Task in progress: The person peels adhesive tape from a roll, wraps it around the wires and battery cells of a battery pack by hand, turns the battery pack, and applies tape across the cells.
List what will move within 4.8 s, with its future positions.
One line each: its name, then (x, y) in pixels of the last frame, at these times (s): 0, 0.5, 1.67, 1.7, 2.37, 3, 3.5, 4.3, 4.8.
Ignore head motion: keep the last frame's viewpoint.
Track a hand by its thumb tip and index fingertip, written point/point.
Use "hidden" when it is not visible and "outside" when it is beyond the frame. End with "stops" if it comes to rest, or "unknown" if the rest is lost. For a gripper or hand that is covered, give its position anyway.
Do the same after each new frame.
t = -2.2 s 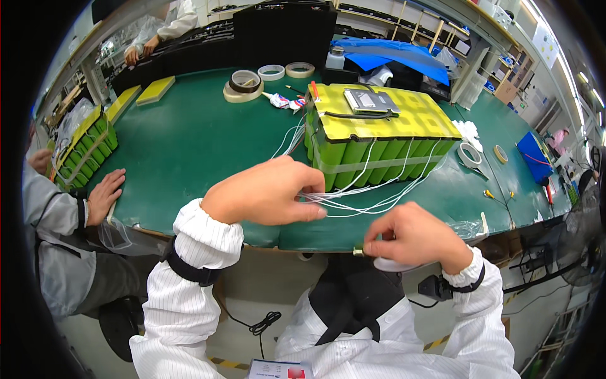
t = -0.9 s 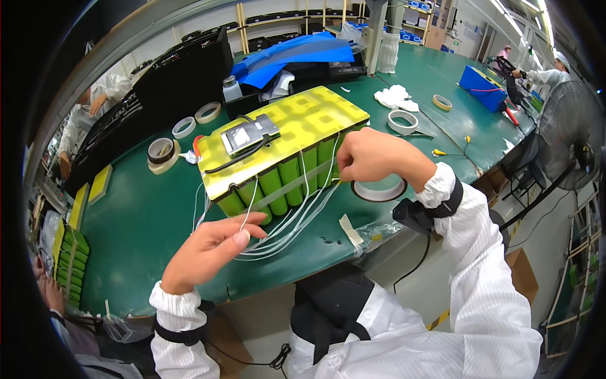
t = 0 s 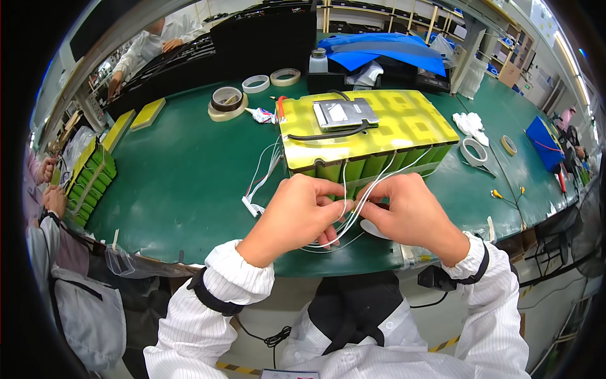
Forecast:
amber tape roll: (377, 226) (388, 232) (364, 244) (364, 244) (353, 248) (354, 248) (348, 239) stops
bundle of white wires: (346, 223) (345, 237) (299, 218) stops
left hand: (345, 205)/(342, 200) (336, 214)/(333, 222) (296, 195)/(296, 188) (295, 194)/(296, 188) (294, 188)/(295, 185) (292, 195)/(291, 192) (273, 181)/(280, 181) stops
right hand: (363, 208)/(362, 206) (380, 250)/(384, 240) (363, 286)/(369, 267) (360, 288)/(368, 268) (332, 294)/(358, 273) (342, 291)/(354, 271) (336, 280)/(344, 261) stops

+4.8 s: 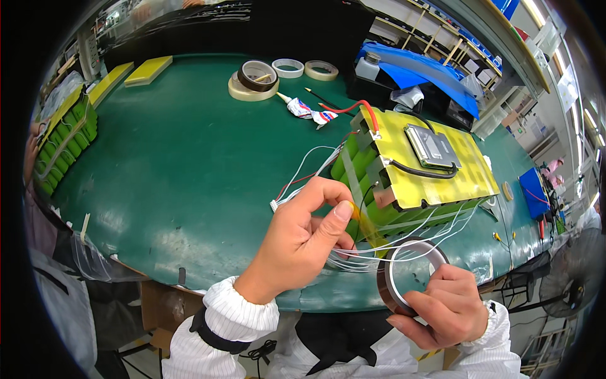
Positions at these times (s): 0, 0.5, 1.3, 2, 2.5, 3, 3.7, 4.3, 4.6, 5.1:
amber tape roll: (413, 276) (419, 284) (429, 288) (424, 294) (445, 283) (453, 273) (432, 269) (429, 280) (415, 304) (407, 282)
bundle of white wires: (365, 258) (365, 258) (369, 264) (374, 273) (377, 274) (378, 276) (375, 276) (370, 280) (371, 278) (363, 257)
left hand: (347, 207)/(345, 202) (347, 226)/(347, 222) (362, 247)/(359, 239) (350, 265)/(372, 245) (374, 273)/(380, 246) (383, 285)/(386, 252) (384, 281)/(383, 267) (374, 273)/(372, 268) (358, 267)/(356, 263) (347, 218)/(349, 212)
right hand: (393, 316)/(407, 302) (401, 322)/(417, 307) (408, 330)/(426, 311) (415, 332)/(428, 310) (480, 304)/(458, 289) (498, 270)/(478, 278) (476, 267)/(450, 286) (486, 286)/(455, 299) (414, 346)/(431, 322) (391, 320)/(414, 306)

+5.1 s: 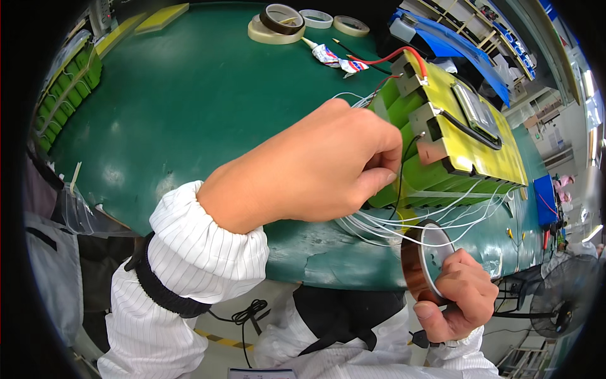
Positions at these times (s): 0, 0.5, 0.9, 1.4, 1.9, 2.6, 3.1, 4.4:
amber tape roll: (429, 263) (423, 270) (429, 267) (426, 266) (422, 267) (415, 266) (422, 260) (418, 259)
left hand: (374, 177)/(377, 171) (380, 161)/(383, 155) (363, 179)/(366, 175) (364, 205)/(364, 191) (373, 211)/(370, 200) (365, 216)/(370, 205) (374, 183)/(380, 174) (383, 167)/(388, 163)
right hand: (405, 306)/(433, 292) (402, 312)/(434, 292) (404, 317)/(437, 292) (402, 316)/(432, 294) (412, 306)/(432, 291) (401, 295)/(419, 282) (410, 295)/(429, 279) (397, 294)/(414, 280)

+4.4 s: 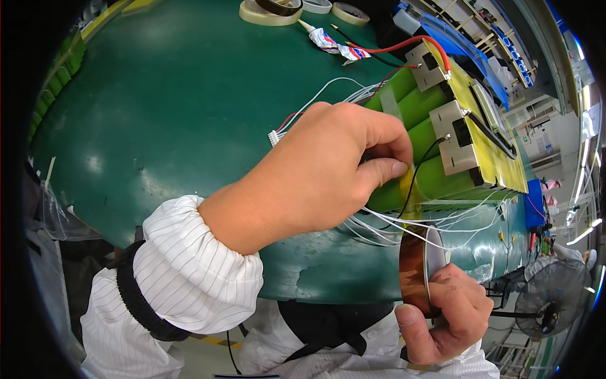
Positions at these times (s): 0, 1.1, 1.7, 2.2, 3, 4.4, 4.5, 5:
amber tape roll: (422, 270) (428, 267) (434, 264) (441, 260) (473, 237) (482, 259) (491, 253) (495, 231)
bundle of white wires: (393, 226) (393, 226) (393, 226) (393, 226) (398, 215) (410, 226) (403, 220) (406, 218)
left hand: (389, 168)/(394, 163) (376, 163)/(371, 159) (410, 169)/(381, 191) (389, 229)/(401, 191) (378, 193)/(369, 186) (407, 211)/(401, 208) (394, 211)/(395, 203) (387, 191)/(385, 176)
right hand: (400, 308)/(418, 292) (406, 305)/(425, 289) (415, 298)/(435, 285) (423, 291)/(444, 286) (448, 248)/(461, 246) (473, 280)/(483, 279) (476, 271)/(493, 276) (471, 234)/(495, 254)

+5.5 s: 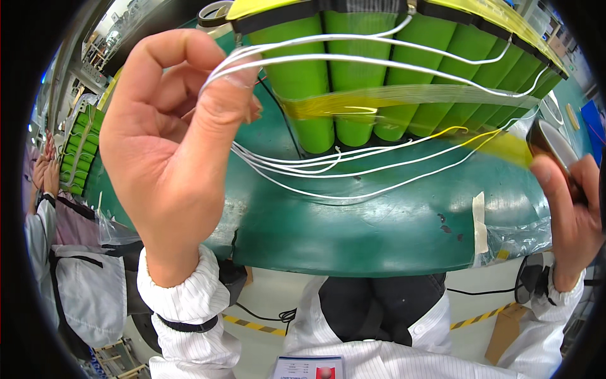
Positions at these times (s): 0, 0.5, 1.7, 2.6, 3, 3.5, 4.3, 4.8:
amber tape roll: (556, 156) (564, 247) (543, 131) (538, 129) (535, 128) (532, 125) hidden hidden
bundle of white wires: (312, 123) (328, 142) (336, 123) (339, 125) (342, 128) (347, 125) (470, 139) (470, 139)
left hand: (230, 68)/(220, 55) (285, 121)/(256, 90) (226, 57)/(219, 48) (221, 51)/(215, 40) (208, 59)/(207, 49) (204, 67)/(201, 51) (340, 177)/(333, 7) (435, 103)/(480, 17)
right hand: (527, 154)/(568, 196) (504, 292)/(560, 295) (517, 127)/(557, 161) (511, 114)/(540, 137) (502, 111)/(528, 130) (495, 102)/(537, 142) (500, 119)/(513, 129) (487, 117)/(519, 147)

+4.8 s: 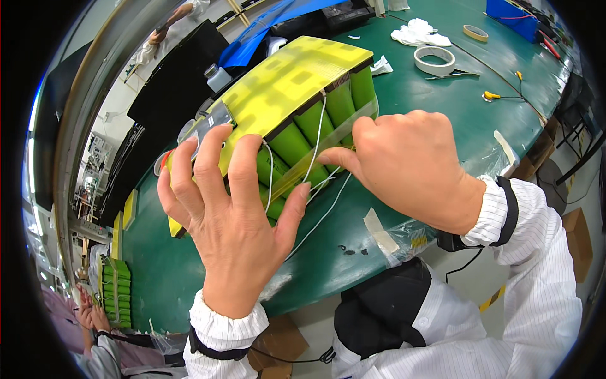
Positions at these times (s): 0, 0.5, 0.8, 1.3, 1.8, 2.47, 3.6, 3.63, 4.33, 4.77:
amber tape roll: hidden hidden hidden (376, 148) (443, 97) (412, 81) (396, 93) (394, 94) (397, 96) (401, 95)
green battery pack with yellow top: (279, 128) (283, 126) (284, 128) (285, 126) (294, 123) (322, 112) (356, 82) stops
left hand: (283, 191)/(249, 139) (265, 185)/(236, 127) (277, 177)/(244, 115) (277, 176)/(249, 113) (263, 188)/(231, 116) (288, 178)/(225, 92) (307, 146)/(346, 48) (308, 133)/(352, 43) (350, 98)/(343, 97) (355, 93)/(350, 90)
right hand: (332, 161)/(379, 154) (329, 160)/(374, 149) (329, 160)/(374, 147) (351, 175)/(409, 152) (436, 141)/(468, 109) (396, 96)/(435, 86) (394, 108)/(417, 98) (393, 110)/(416, 99) (398, 118)/(420, 104) (400, 120)/(423, 105)

